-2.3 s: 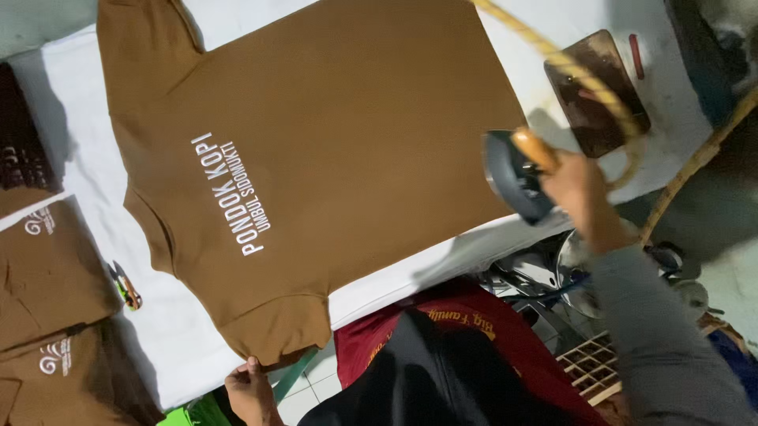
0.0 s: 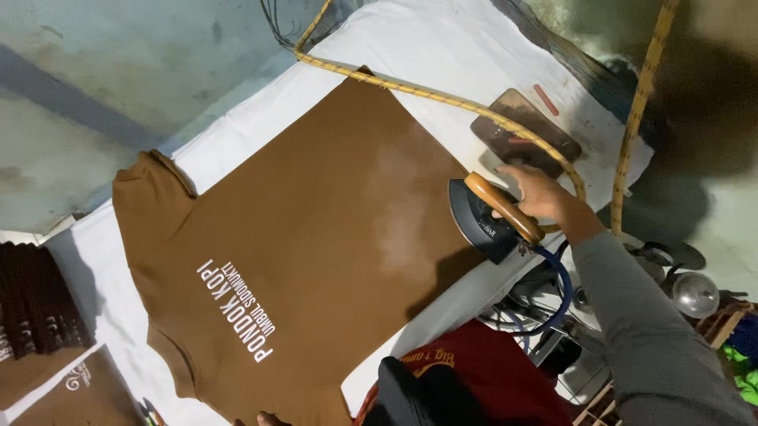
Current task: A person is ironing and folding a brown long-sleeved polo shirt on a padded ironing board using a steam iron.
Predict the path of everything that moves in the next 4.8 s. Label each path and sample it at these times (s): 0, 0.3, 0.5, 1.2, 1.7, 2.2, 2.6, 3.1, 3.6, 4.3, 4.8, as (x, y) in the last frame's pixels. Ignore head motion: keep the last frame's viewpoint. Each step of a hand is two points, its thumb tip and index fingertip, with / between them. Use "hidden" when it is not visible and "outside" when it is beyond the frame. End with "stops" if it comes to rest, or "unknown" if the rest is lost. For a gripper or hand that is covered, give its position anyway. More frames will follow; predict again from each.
brown polo shirt with white back print: (296, 254) (296, 254) (296, 254) (296, 254) (295, 260) (301, 259) (271, 254) (277, 236) (273, 241) (240, 264) (227, 270)
steam iron with wooden handle: (488, 217) (487, 210) (484, 210) hidden hidden hidden (502, 144) stops
right hand: (502, 212)/(496, 168) (507, 189)/(507, 170) (493, 216)/(500, 200) unknown

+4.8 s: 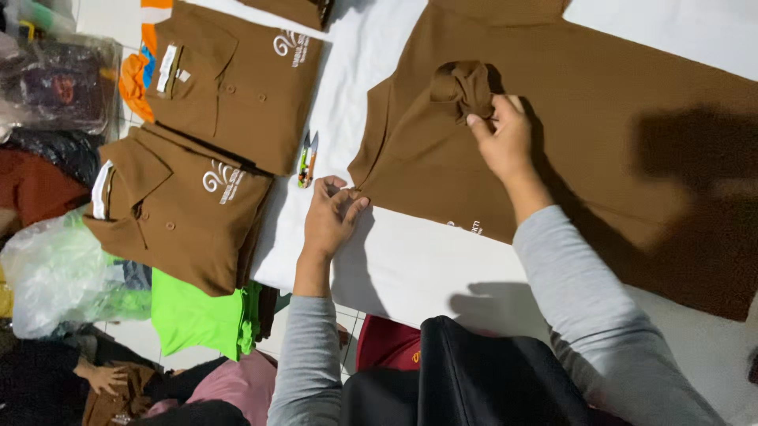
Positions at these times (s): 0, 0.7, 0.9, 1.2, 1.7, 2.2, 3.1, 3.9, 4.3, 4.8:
brown polo shirt with white back print: (545, 148) (621, 164) (621, 164) (584, 160) (595, 165) (595, 165) (583, 158) (589, 161) (574, 159) (582, 165)
left hand: (366, 200)/(356, 201) (500, 224)/(487, 172) (507, 213)/(510, 180) (507, 190)/(504, 176) (484, 202)/(479, 170) (433, 182)/(408, 142) (485, 123)/(464, 70) (490, 137)/(464, 64) (493, 134)/(473, 69) (502, 104)/(468, 46)
right hand: (473, 119)/(484, 104) (635, 174)/(646, 139) (757, 253)/(751, 228) (714, 260)/(721, 256) (702, 269)/(752, 264) (444, 137)/(463, 114) (508, 72)/(511, 60) (491, 54)/(499, 47) (468, 40)/(470, 33) (528, 73)/(538, 67)

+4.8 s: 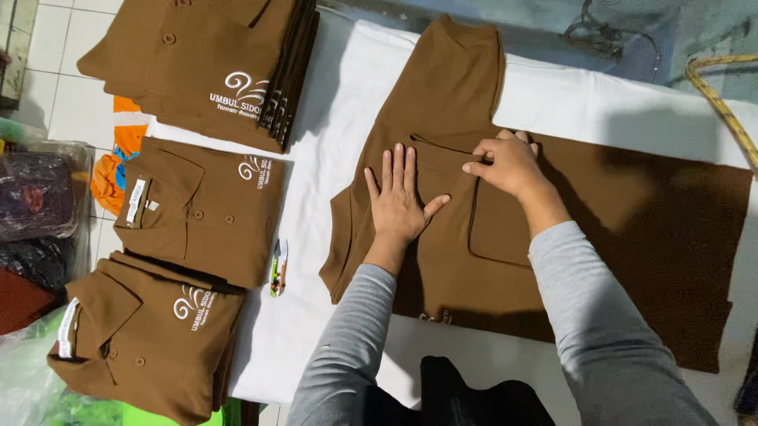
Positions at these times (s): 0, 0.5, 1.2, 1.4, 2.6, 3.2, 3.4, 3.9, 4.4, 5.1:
brown polo shirt with white back print: (533, 237) (519, 220) (520, 239) (530, 238) (513, 231) (527, 270) (522, 270) (515, 270) (536, 282) (536, 282)
left hand: (449, 198)/(412, 152) (494, 271)/(468, 224) (395, 246)/(374, 214) (361, 242)/(339, 209) (349, 184)/(354, 160) (348, 182)/(353, 182) (348, 184)/(354, 181) (350, 183)/(357, 180) (363, 193)/(365, 188) (418, 224)/(416, 202)
right hand: (467, 166)/(476, 159) (455, 173)/(456, 159) (423, 277)/(428, 242) (424, 267)/(441, 229) (676, 183)/(653, 163) (653, 304)/(640, 267) (555, 186)/(564, 173) (453, 333)/(431, 320) (409, 241)/(420, 198) (722, 336)/(726, 307)

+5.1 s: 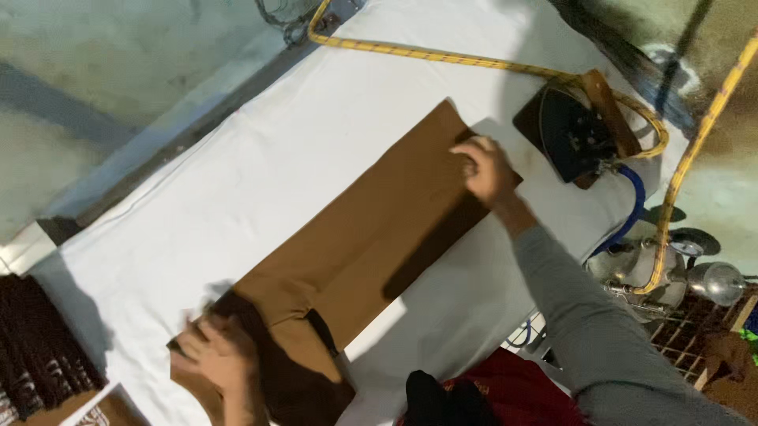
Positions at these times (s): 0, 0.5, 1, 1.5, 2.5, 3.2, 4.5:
brown polo shirt with white back print: (349, 260) (352, 253) (349, 260) (349, 260) (349, 260) (338, 259) (311, 302)
left hand: (232, 321)/(204, 316) (320, 300)/(317, 292) (267, 288)/(235, 272) (279, 353)/(246, 341) (313, 419)/outside (311, 424)/outside outside
right hand: (476, 165)/(454, 149) (489, 151)/(481, 151) (421, 142)/(429, 110) (381, 325)/(376, 319) (274, 407)/(246, 407) (363, 392)/(355, 399) (323, 399)/(312, 390)

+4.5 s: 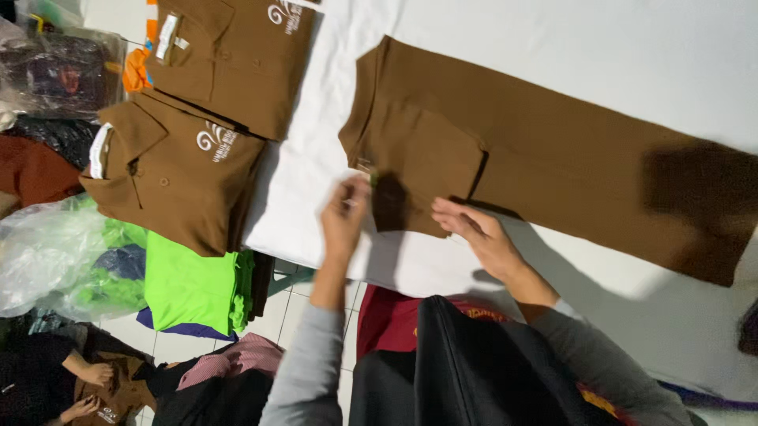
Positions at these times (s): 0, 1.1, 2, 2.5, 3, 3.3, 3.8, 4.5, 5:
brown polo shirt with white back print: (545, 154) (556, 171) (549, 175) (553, 182) (553, 182) (553, 182) (550, 167) (558, 164) (563, 159)
green-handled thread snips: (366, 175) (483, 244) (456, 243) (461, 247) (467, 250) (445, 204) (306, 143) stops
left hand: (365, 189)/(364, 183) (445, 241)/(436, 245) (440, 248)/(440, 246) (427, 289)/(424, 287) (362, 239)/(355, 239) (430, 223)/(424, 203) (302, 151)/(300, 141) (400, 64)/(392, 112) (420, 83)/(424, 64)
right hand: (451, 217)/(438, 202) (469, 248)/(469, 248) (459, 244)/(459, 249) (462, 283)/(462, 286) (467, 253)/(460, 245) (444, 192)/(428, 180) (456, 232)/(433, 224) (483, 124)/(491, 119) (449, 128)/(464, 89)

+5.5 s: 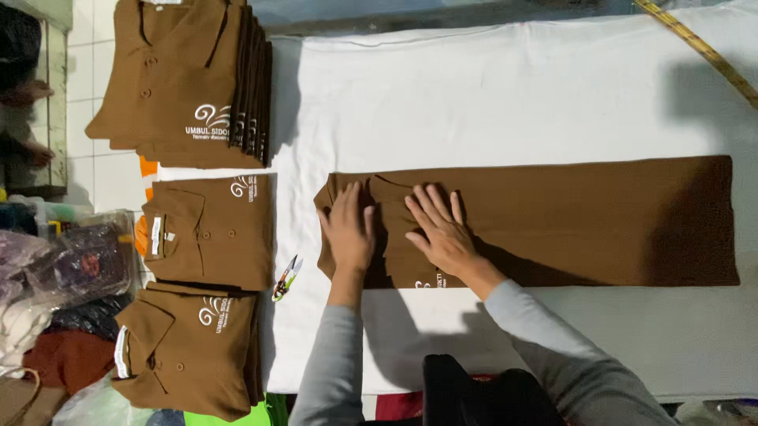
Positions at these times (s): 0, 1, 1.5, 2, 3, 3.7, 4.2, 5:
brown polo shirt with white back print: (521, 227) (521, 227) (521, 227) (496, 224) (458, 224) (453, 229) stops
left hand: (369, 205)/(358, 183) (393, 199)/(372, 172) (400, 203)/(375, 174) (625, 204)/(609, 162) (496, 206)/(492, 205) (522, 215)/(491, 204) (533, 232)/(520, 195) (566, 288)/(563, 228)
right hand: (407, 234)/(406, 198) (411, 242)/(421, 202) (658, 219)/(681, 195) (694, 221)/(725, 219) (504, 244)/(518, 200) (565, 205)/(582, 175) (567, 193)/(587, 160) (584, 276)/(596, 274)

